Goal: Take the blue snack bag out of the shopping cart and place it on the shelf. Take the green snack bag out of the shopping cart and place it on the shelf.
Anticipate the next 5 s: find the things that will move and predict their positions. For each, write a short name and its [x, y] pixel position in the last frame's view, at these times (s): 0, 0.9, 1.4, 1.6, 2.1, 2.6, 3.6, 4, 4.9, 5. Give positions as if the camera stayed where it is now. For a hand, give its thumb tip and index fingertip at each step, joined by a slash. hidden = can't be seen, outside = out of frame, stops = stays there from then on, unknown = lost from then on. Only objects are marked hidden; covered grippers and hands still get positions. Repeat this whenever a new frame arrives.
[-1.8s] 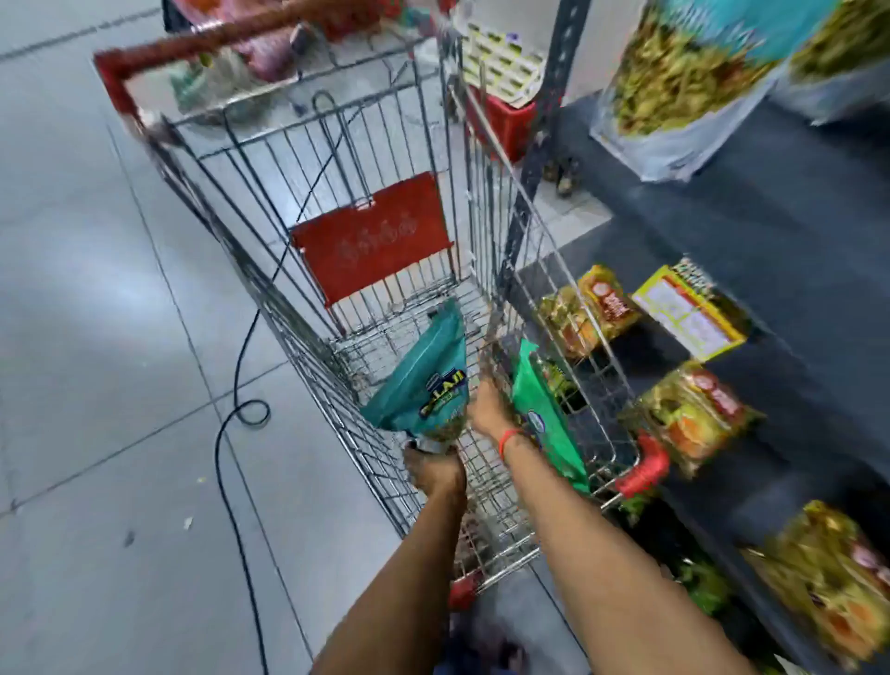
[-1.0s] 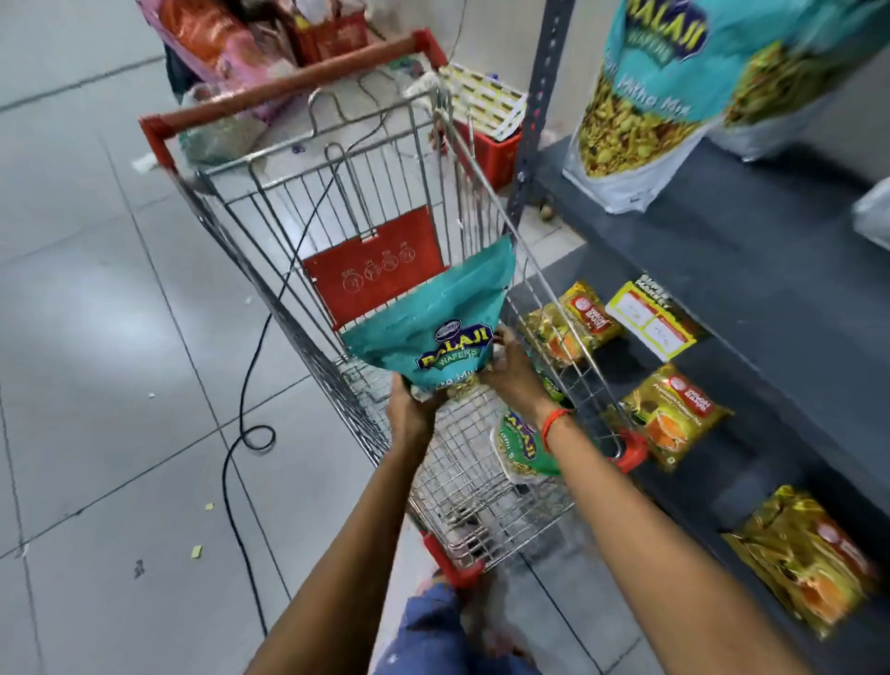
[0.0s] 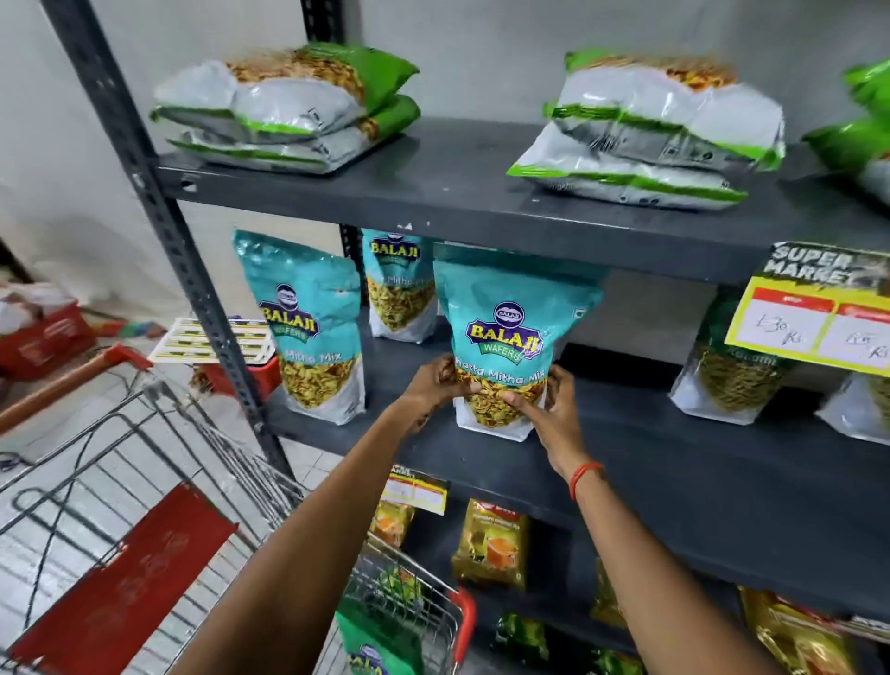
green Balaji snack bag: [375, 643] [375, 643] [375, 643] [385, 650] [381, 598] [621, 448] [793, 408] [808, 440] [853, 456] [853, 456]
left hand: [476, 395]/[469, 369] [387, 482]/[358, 447] outside/[331, 621] outside/[352, 630] [337, 656]/[335, 601] [582, 540]/[543, 496] [749, 494]/[715, 426] [768, 528]/[727, 468] [499, 405]/[438, 363] [488, 407]/[451, 364]
right hand: [507, 402]/[538, 372] [447, 498]/[472, 474] outside outside [380, 663]/[396, 639] [631, 535]/[646, 503] [799, 509]/[817, 453] [823, 555]/[829, 509] [526, 432]/[573, 384] [508, 427]/[550, 383]

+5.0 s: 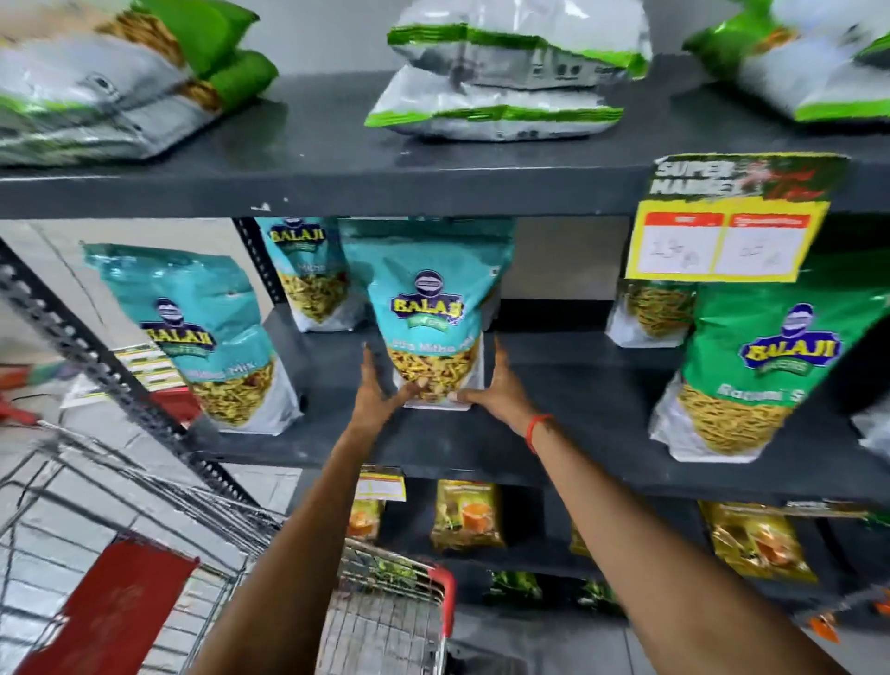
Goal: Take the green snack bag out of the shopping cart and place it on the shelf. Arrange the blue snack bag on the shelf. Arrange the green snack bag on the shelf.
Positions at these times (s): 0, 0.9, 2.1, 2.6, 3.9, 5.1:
teal Balaji snack bag: [431, 320] [432, 336] [437, 335] [437, 335] [443, 338] [415, 349]
green Balaji snack bag: [772, 359] [772, 359] [772, 359] [772, 359] [772, 359] [731, 347]
teal Balaji snack bag: [202, 341] [202, 341] [227, 331] [219, 341] stops
left hand: [427, 384]/[383, 348] [419, 417]/[385, 378] [252, 416]/[215, 393] [297, 410]/[228, 387] [432, 431]/[410, 395] [708, 458]/[649, 400]
right hand: [451, 400]/[487, 346] [428, 431]/[476, 371] [274, 425]/[302, 385] [291, 406]/[320, 366] [447, 436]/[481, 395] [733, 462]/[768, 411]

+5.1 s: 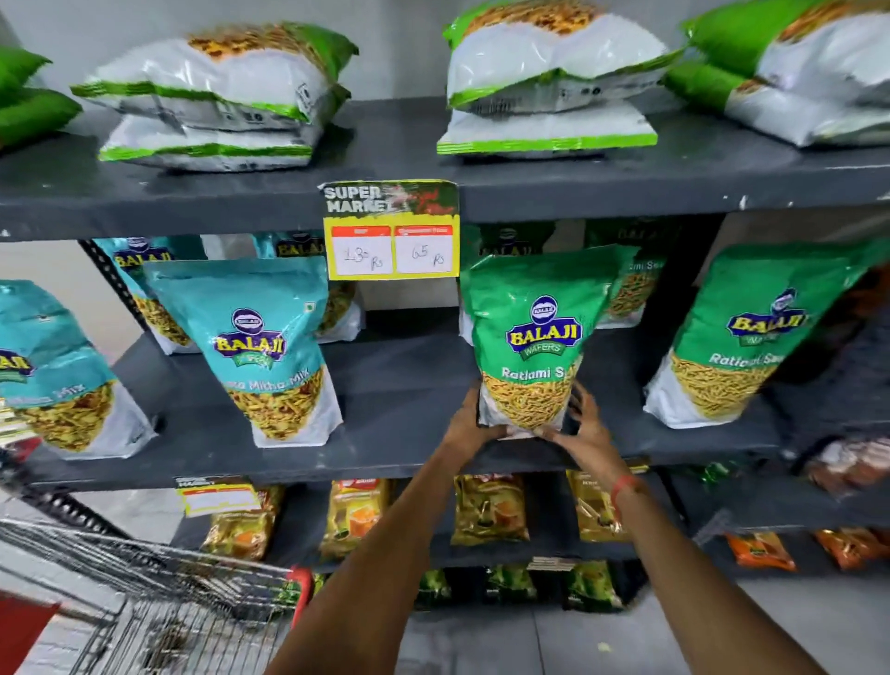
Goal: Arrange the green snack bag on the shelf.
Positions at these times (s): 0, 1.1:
green Balaji snack bag: [540, 338] [506, 344]
left hand: [514, 435]/[478, 390] [680, 420]/[637, 365]
right hand: [537, 436]/[569, 390] [717, 403]/[771, 394]

